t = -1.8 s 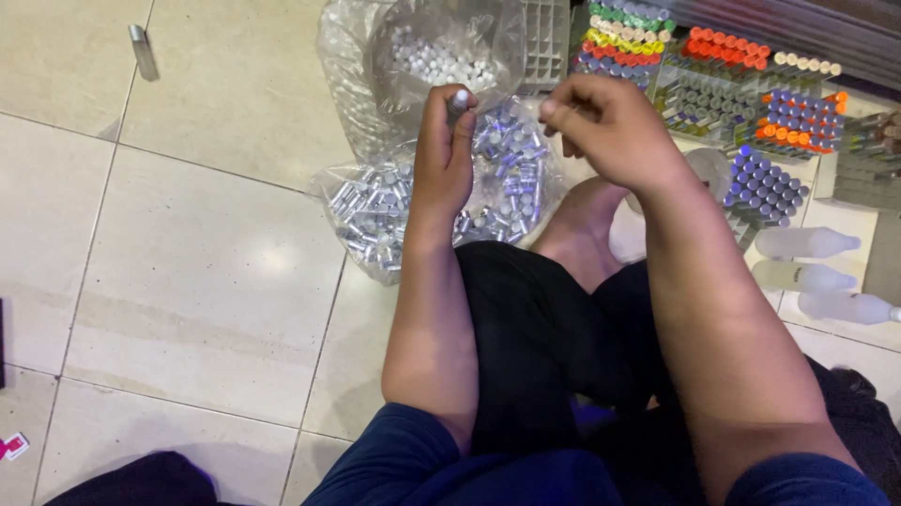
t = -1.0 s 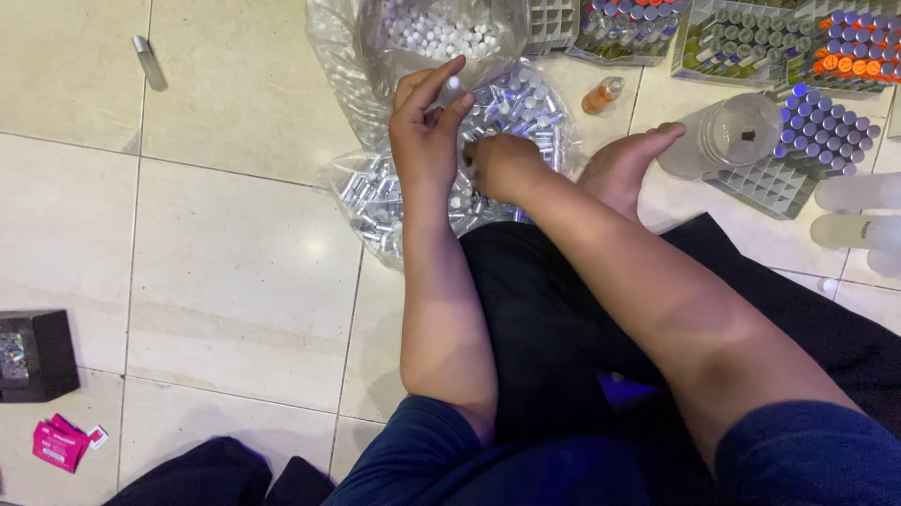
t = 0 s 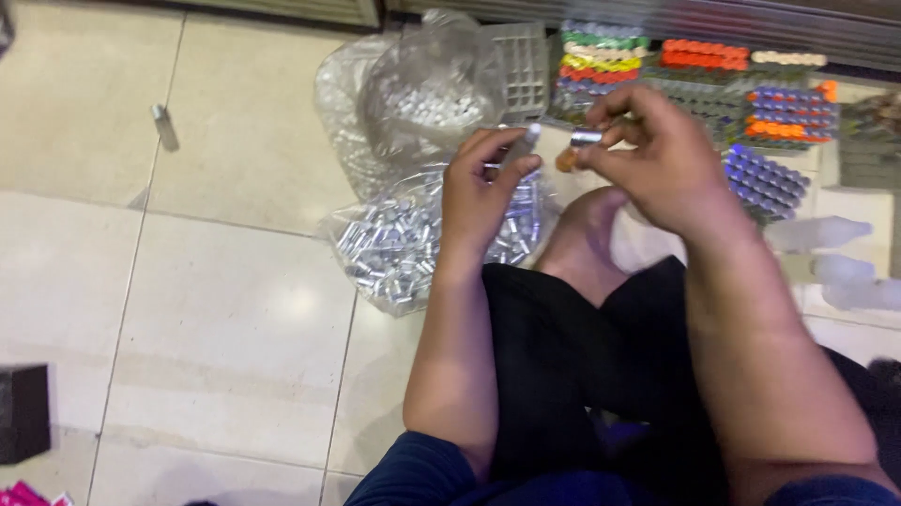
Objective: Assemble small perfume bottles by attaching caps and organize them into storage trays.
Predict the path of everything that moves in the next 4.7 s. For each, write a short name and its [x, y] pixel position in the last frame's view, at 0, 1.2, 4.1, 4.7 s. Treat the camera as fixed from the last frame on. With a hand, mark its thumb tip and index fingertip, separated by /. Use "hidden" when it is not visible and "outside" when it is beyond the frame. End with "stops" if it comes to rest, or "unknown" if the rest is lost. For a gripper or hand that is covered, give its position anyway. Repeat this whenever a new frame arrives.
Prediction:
small glass roll-on bottle: [520, 146] [737, 277] [846, 451] [900, 455]
silver metal cap: [586, 138] [784, 280] [884, 458] outside
left hand: [536, 159]/[529, 134] [747, 291]/[758, 259] [803, 311]/[846, 341] [738, 322]/[740, 334]
right hand: [576, 157]/[593, 122] [812, 296]/[795, 244] [849, 446]/[861, 449] [889, 454]/[894, 436]

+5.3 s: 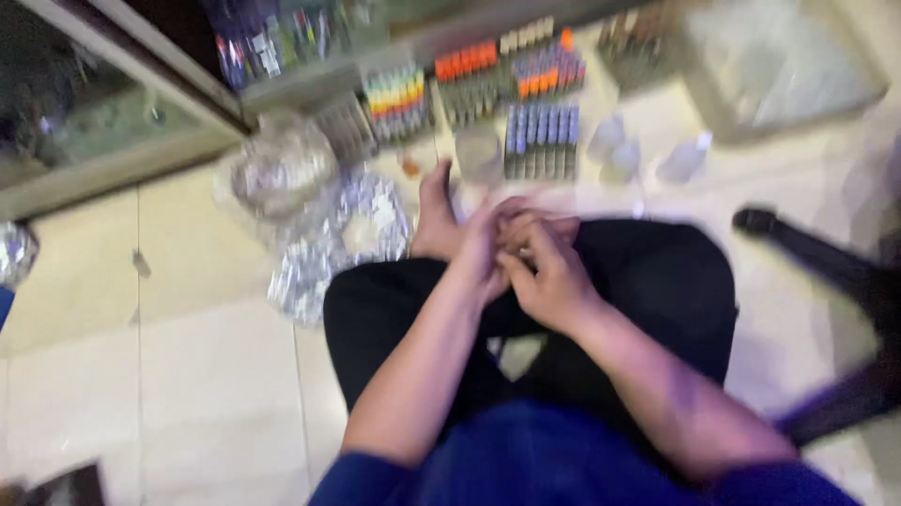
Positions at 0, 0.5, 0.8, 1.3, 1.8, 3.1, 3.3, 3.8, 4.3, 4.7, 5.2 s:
small glass roll-on bottle: [515, 254] [532, 236] [531, 234] [529, 229] [528, 225] [529, 252] [683, 206] [593, 225] [528, 240] stops
silver metal cap: [527, 253] [545, 230] [549, 225] [555, 217] [561, 208] [557, 230] [750, 196] [626, 219] [542, 235] stops
left hand: [473, 184]/[526, 179] [483, 169]/[551, 193] [434, 159]/[475, 153] [459, 161]/[493, 151] [468, 155]/[547, 166] [500, 179]/[541, 182] [437, 187]/[470, 192] [459, 200]/[497, 205] [485, 166]/[532, 172] [466, 181]/[516, 183] [499, 186]/[538, 204]
right hand: [530, 238]/[538, 229] [524, 240]/[526, 234] [642, 181]/[678, 177] [557, 205]/[580, 191] [525, 229]/[539, 223] [525, 243]/[540, 234] [674, 201]/[702, 194] [636, 207]/[669, 201] [545, 215]/[561, 205] [539, 234]/[553, 226] [514, 253]/[524, 249]

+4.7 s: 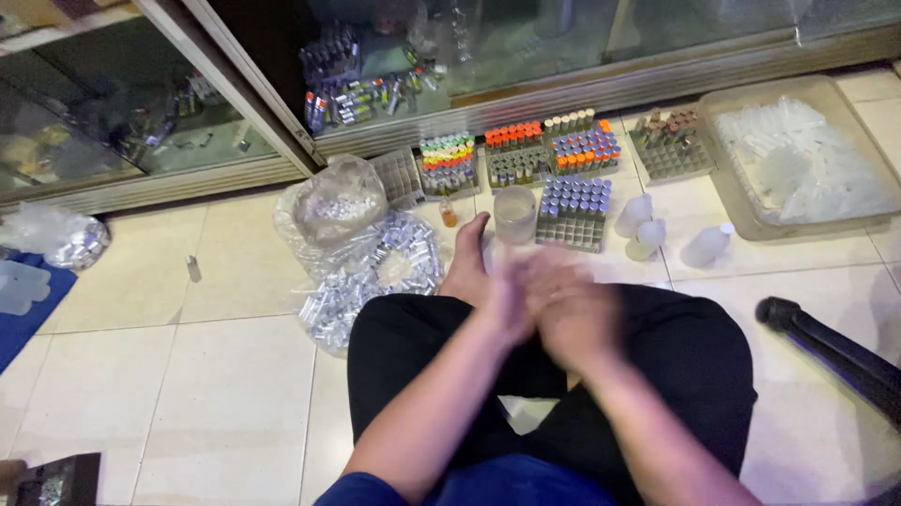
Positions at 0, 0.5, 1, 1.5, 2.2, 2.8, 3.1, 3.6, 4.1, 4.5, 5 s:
small glass roll-on bottle: [550, 300] [551, 302] [592, 298] [642, 294] [547, 302] [564, 307] [574, 309] [592, 314] [626, 310] [615, 290] [670, 262]
silver metal cap: [563, 298] [561, 301] [607, 294] [665, 285] [555, 304] [637, 308] [626, 308] [609, 309] [661, 304] [652, 286] [722, 271]
left hand: [500, 241]/[544, 251] [529, 250]/[562, 272] [506, 252]/[557, 273] [490, 238]/[524, 260] [515, 247]/[550, 267] [497, 261]/[524, 276] [516, 246]/[566, 267] [502, 246]/[551, 266] [491, 248]/[541, 264] [487, 249]/[534, 269] [499, 264]/[526, 275]
right hand: [561, 295]/[574, 290] [536, 309]/[545, 306] [563, 320]/[565, 303] [637, 283]/[641, 272] [536, 310]/[540, 303] [608, 301]/[607, 290] [549, 314]/[547, 304] [575, 319]/[576, 297] [594, 324]/[598, 307] [603, 292]/[614, 281] [665, 272]/[665, 273]

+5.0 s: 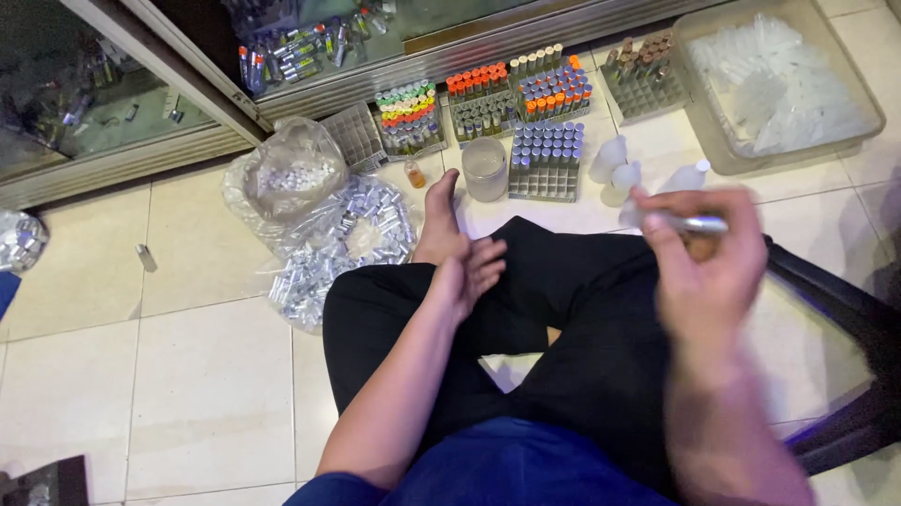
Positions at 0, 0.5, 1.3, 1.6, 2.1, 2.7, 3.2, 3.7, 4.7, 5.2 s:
small glass roll-on bottle: [652, 219] hidden hidden [615, 243] [623, 177] [512, 266] [564, 169] [548, 168] [533, 164] hidden
silver metal cap: [705, 225] hidden hidden [637, 225] [666, 188] [520, 263] [573, 158] [549, 163] [535, 158] hidden
left hand: [476, 233]/[504, 241] [483, 212]/[526, 223] [463, 208]/[499, 215] [448, 214]/[488, 220] [456, 214]/[494, 212] [505, 213]/[538, 229] [479, 197]/[480, 208] [471, 184]/[471, 195] [480, 204]/[478, 205] [470, 221]/[468, 221]
right hand: [647, 231]/[646, 232] [534, 277]/[543, 268] [599, 231]/[632, 224] [604, 251]/[609, 237] [575, 197]/[599, 180] [501, 275]/[509, 260] [556, 177]/[566, 158] [544, 174]/[545, 160] [534, 163]/[536, 157] [540, 161]/[543, 176]

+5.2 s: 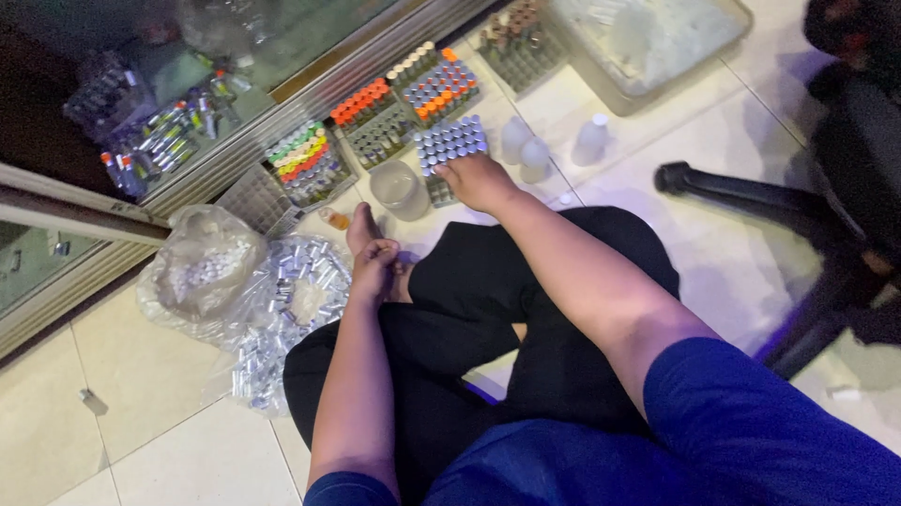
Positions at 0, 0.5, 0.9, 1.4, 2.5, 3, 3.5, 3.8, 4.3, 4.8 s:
small clear glass bottle: hidden hidden hidden hidden hidden outside [440, 222] [386, 253] [315, 285] [311, 297]
left hand: [399, 246]/[398, 245] [393, 256]/[393, 259] [412, 266]/[411, 270] [446, 229]/[445, 232] [465, 134]/[463, 136] [456, 149]/[449, 148] [454, 225]/[452, 217] [397, 254]/[391, 247] [328, 284]/[321, 277] [323, 295]/[316, 289]
right hand: [439, 168]/[451, 180] [461, 222]/[470, 221] [493, 278]/[497, 269] [604, 184]/[604, 185] [567, 6]/[560, 10] outside [439, 216]/[438, 206] [437, 221]/[446, 218] [457, 230]/[437, 209] [450, 268]/[451, 262]

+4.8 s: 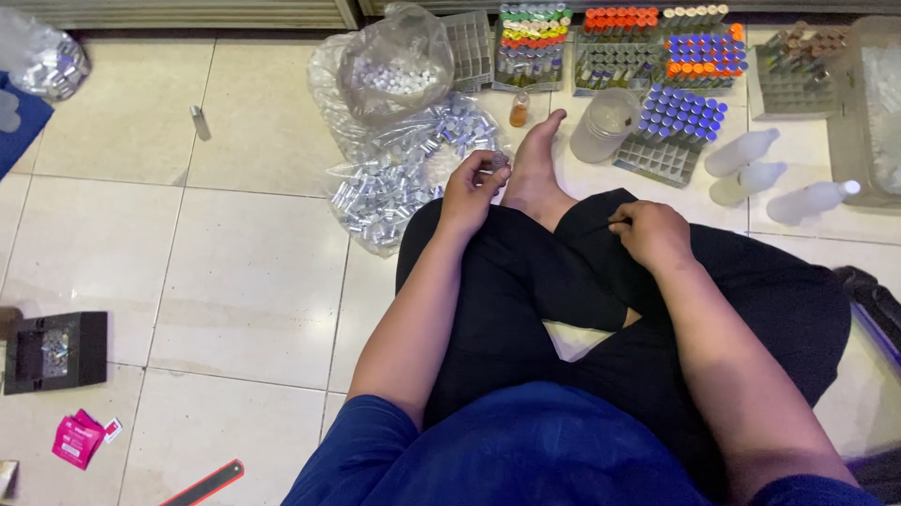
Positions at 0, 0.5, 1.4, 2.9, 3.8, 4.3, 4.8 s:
small clear glass bottle: [494, 164] [494, 171] [538, 158] [619, 174] [624, 187] stops
translucent plastic squeeze bottle: [746, 183] [746, 183] [746, 183] [740, 170] [664, 182] stops
left hand: [507, 170]/[503, 160] [510, 177]/[507, 165] [546, 161]/[544, 161] [636, 187]/[632, 167] [649, 190]/[628, 199] stops
right hand: [616, 226]/[617, 222] [628, 215]/[630, 212] [773, 180]/[806, 170] [707, 178]/[739, 154] [642, 200]/[662, 164] [647, 197]/[665, 163] [654, 195]/[667, 161]

